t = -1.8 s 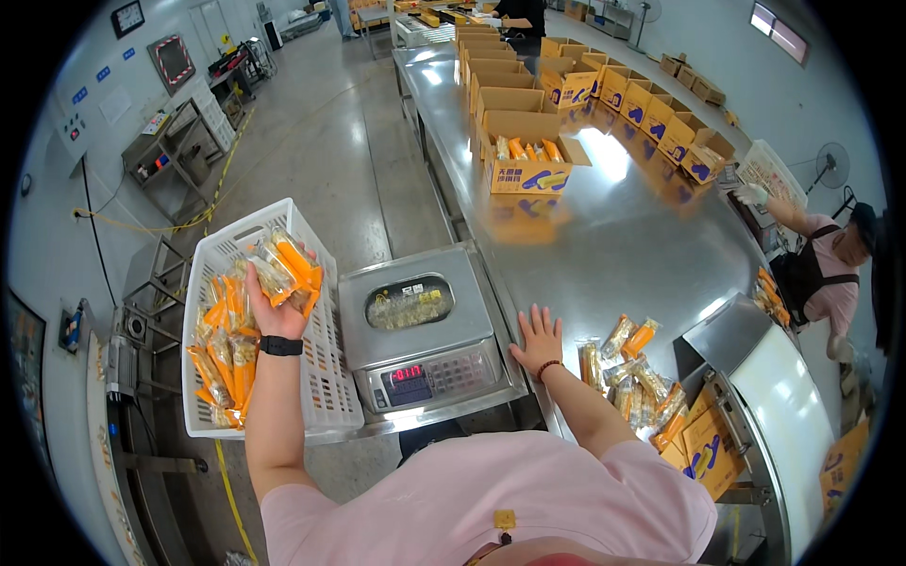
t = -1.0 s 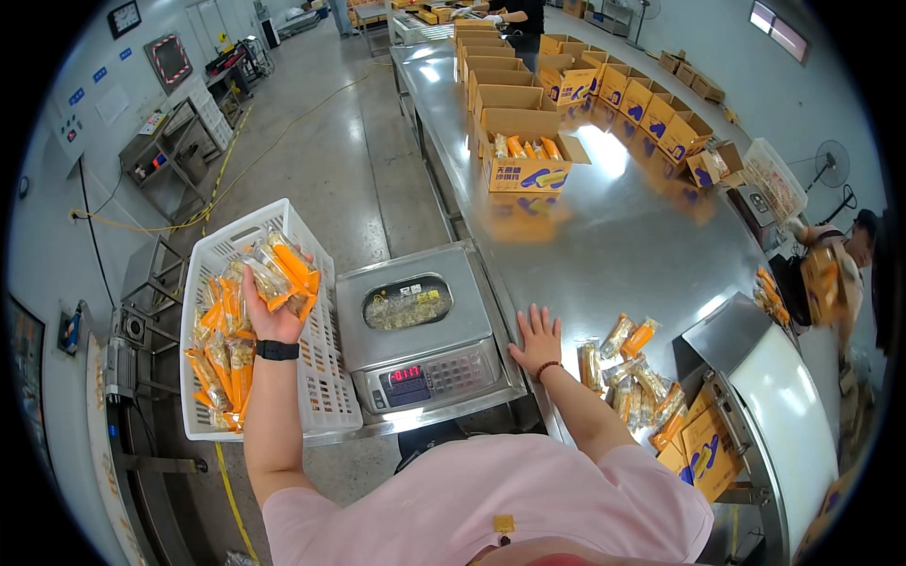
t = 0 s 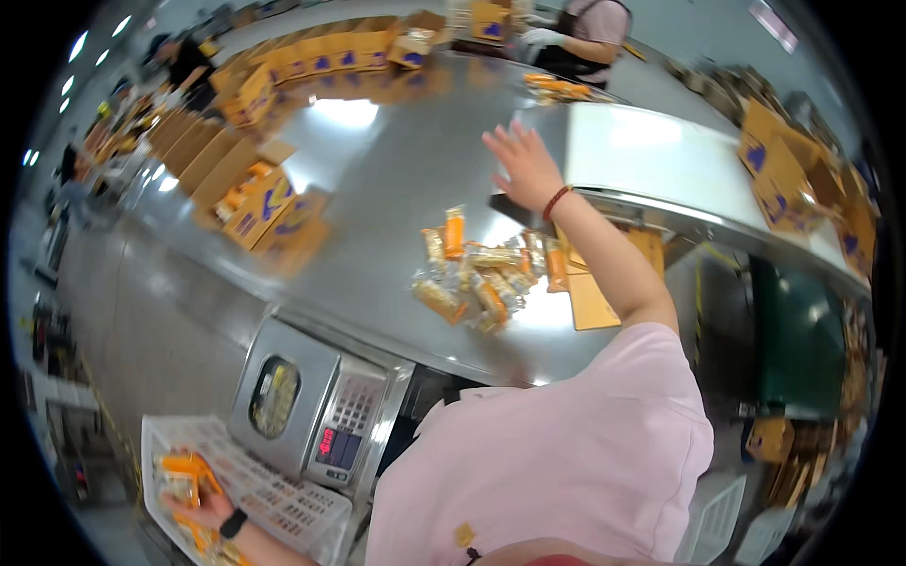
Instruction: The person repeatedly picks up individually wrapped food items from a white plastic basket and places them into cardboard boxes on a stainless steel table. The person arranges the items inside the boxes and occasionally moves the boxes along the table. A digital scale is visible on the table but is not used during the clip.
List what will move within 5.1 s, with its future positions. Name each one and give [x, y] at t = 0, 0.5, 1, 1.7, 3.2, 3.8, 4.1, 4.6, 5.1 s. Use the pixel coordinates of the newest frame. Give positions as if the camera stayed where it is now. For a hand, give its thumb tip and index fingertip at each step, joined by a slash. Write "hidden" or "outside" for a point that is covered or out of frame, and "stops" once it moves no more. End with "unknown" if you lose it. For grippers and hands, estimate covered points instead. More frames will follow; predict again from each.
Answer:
bunch of orange wrapped snacks: [184, 478] [196, 448] [201, 457] [202, 459] [187, 466] [189, 463] [193, 469] [218, 452] [212, 457]
open yellow cardboard snack box: [786, 184] [786, 184] [770, 166] [738, 155] [246, 413] [253, 398] [256, 348] [274, 214] [274, 214]
single orange wrapped snack: hidden hidden hidden hidden hidden hidden hidden [223, 419] [293, 184]
left hand: [164, 489]/[170, 459] [169, 450]/[176, 429] [177, 468]/[185, 440] [174, 471]/[178, 435] [159, 484]/[166, 445] [160, 485]/[163, 447] [164, 487]/[169, 449] [198, 452]/[203, 424] [192, 455]/[187, 425]
right hand: [496, 176]/[487, 137] [711, 181]/[739, 167] [778, 192]/[786, 201] [750, 162]/[753, 167] [408, 363]/[384, 339] [270, 386]/[280, 393] [272, 325]/[266, 329] [252, 430]/[236, 395] [311, 225]/[296, 207]

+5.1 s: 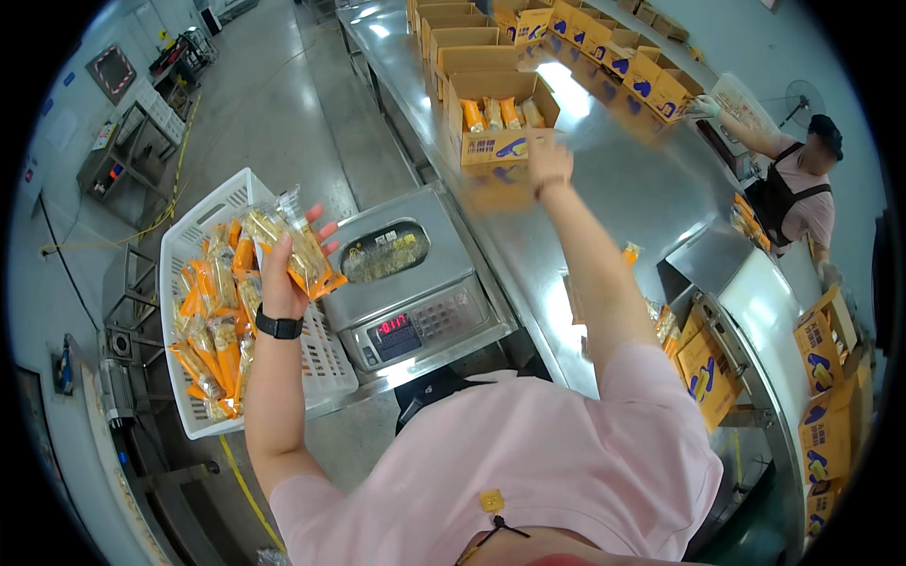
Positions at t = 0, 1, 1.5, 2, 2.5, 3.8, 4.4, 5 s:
bunch of orange wrapped snacks: [297, 248] [277, 246] [282, 242] [279, 246] [257, 251] [288, 245] [292, 244] [355, 256]
open yellow cardboard snack box: hidden [838, 385] [838, 385] [838, 385] [838, 385] [376, 249] [385, 244] [388, 242]
left hand: [283, 228]/[298, 202] [255, 224]/[281, 209] [247, 228]/[268, 215] [244, 231]/[269, 213] [228, 228]/[259, 212] [262, 216]/[292, 212] [260, 213]/[290, 201] [354, 216]/[368, 222]
right hand: [532, 154]/[530, 131] [499, 281]/[500, 257] unknown

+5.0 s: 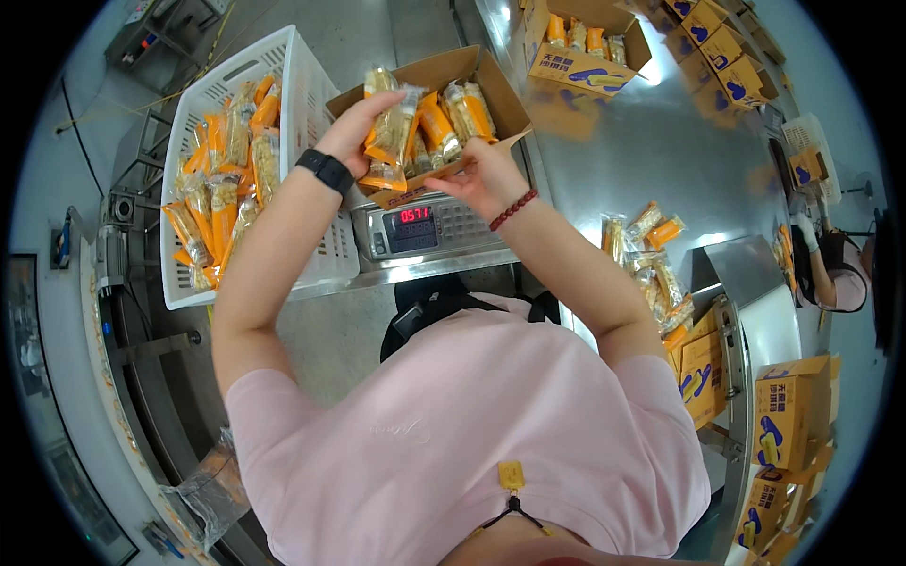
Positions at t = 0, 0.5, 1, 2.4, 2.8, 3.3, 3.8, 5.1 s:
bunch of orange wrapped snacks: [391, 130] [434, 65] [305, 84] [333, 88] [311, 85] [327, 84] [479, 95] [285, 94]
open yellow cardboard snack box: [432, 125] [533, 96] [586, 45] [582, 45] [582, 45] [582, 45] [582, 45] hidden
open yellow cardboard snack box: [793, 412] [793, 412] [793, 412] [438, 118] [431, 126] [431, 124] [507, 87] [614, 49]
open yellow cardboard snack box: hidden [815, 375] [815, 375] [815, 375] [815, 375] [815, 375] [815, 375] [707, 186]
left hand: [401, 86]/[415, 98] [436, 44]/[465, 44] [251, 74]/[300, 46] [294, 60]/[330, 55] [269, 58]/[299, 50] [293, 51]/[323, 48] [492, 59]/[493, 62] [218, 96]/[270, 62]
right hand: [459, 140]/[450, 135] [573, 125]/[562, 106] [582, 56]/[587, 57] [451, 155]/[424, 133] [507, 181]/[504, 171] [465, 142]/[455, 137] [517, 146]/[513, 128] [760, 181]/[759, 159]

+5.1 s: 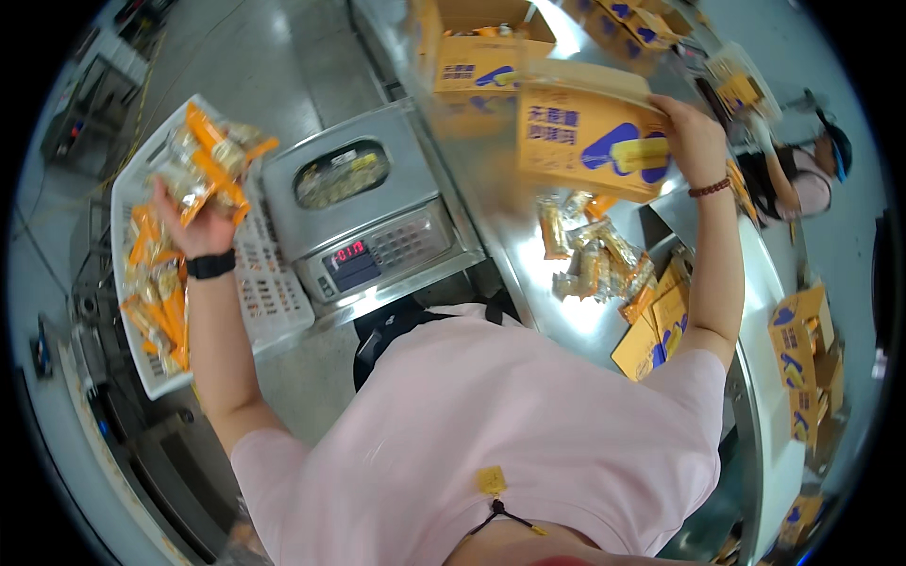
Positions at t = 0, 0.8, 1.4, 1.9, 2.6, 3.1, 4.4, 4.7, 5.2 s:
bunch of orange wrapped snacks: [212, 163] [188, 170] [187, 178] [152, 208] [141, 219] [155, 211] [189, 165] [202, 160] [171, 174]
open yellow cardboard snack box: [595, 134] [327, 166] [327, 166] [327, 166] [488, 92] [501, 7] outside stops
open yellow cardboard snack box: [801, 337] [801, 337] [801, 337] [801, 337] [801, 337] [801, 337] [501, 121] [341, 153] [341, 151]
left hand: [157, 173]/[195, 136] [133, 185]/[166, 142] [126, 197]/[164, 141] [89, 273]/[102, 191] [89, 262]/[119, 185] [107, 254]/[132, 186] [126, 201]/[150, 160] [146, 179]/[179, 141] [117, 198]/[146, 151]
right hand: [659, 116]/[651, 97] [426, 146]/[416, 119] [360, 143]/[363, 138] [284, 311]/[265, 303] [525, 136]/[520, 128] [497, 49]/[499, 36] [568, 149]/[547, 123] [357, 183]/[347, 178] [442, 131]/[475, 116]

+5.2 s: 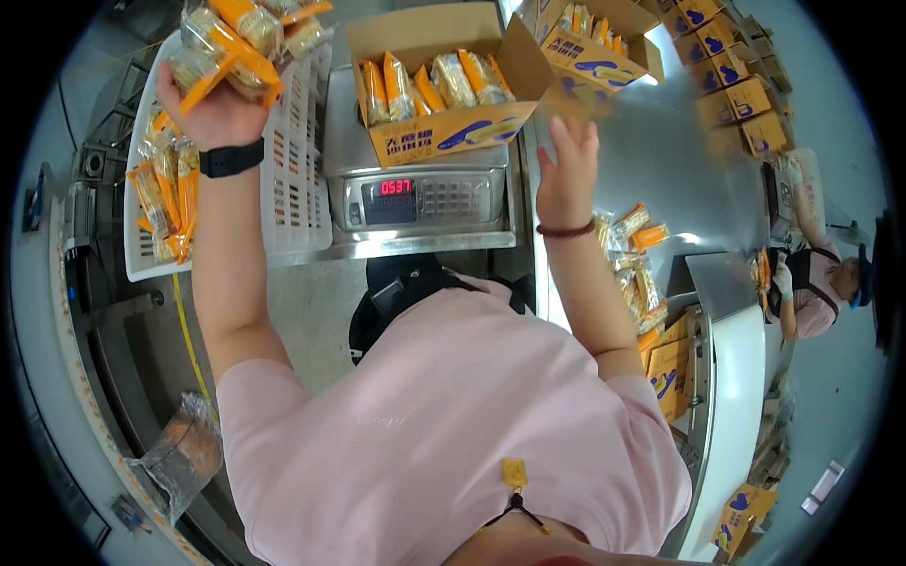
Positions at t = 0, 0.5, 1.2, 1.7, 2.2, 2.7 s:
bunch of orange wrapped snacks: [243, 45] [272, 42] [290, 50] [291, 52] outside [170, 19]
open yellow cardboard snack box: [439, 88] [463, 81] [587, 34] [582, 26] stops
left hand: [170, 56]/[222, 12] [191, 49]/[251, 8] [214, 57]/[274, 18] [233, 49]/[275, 25] outside [174, 1]/[180, 3]
right hand: [555, 116]/[583, 114] [505, 92]/[483, 85] [577, 41]/[574, 37] [520, 169]/[546, 140] [523, 178]/[546, 149] [520, 176]/[544, 147]

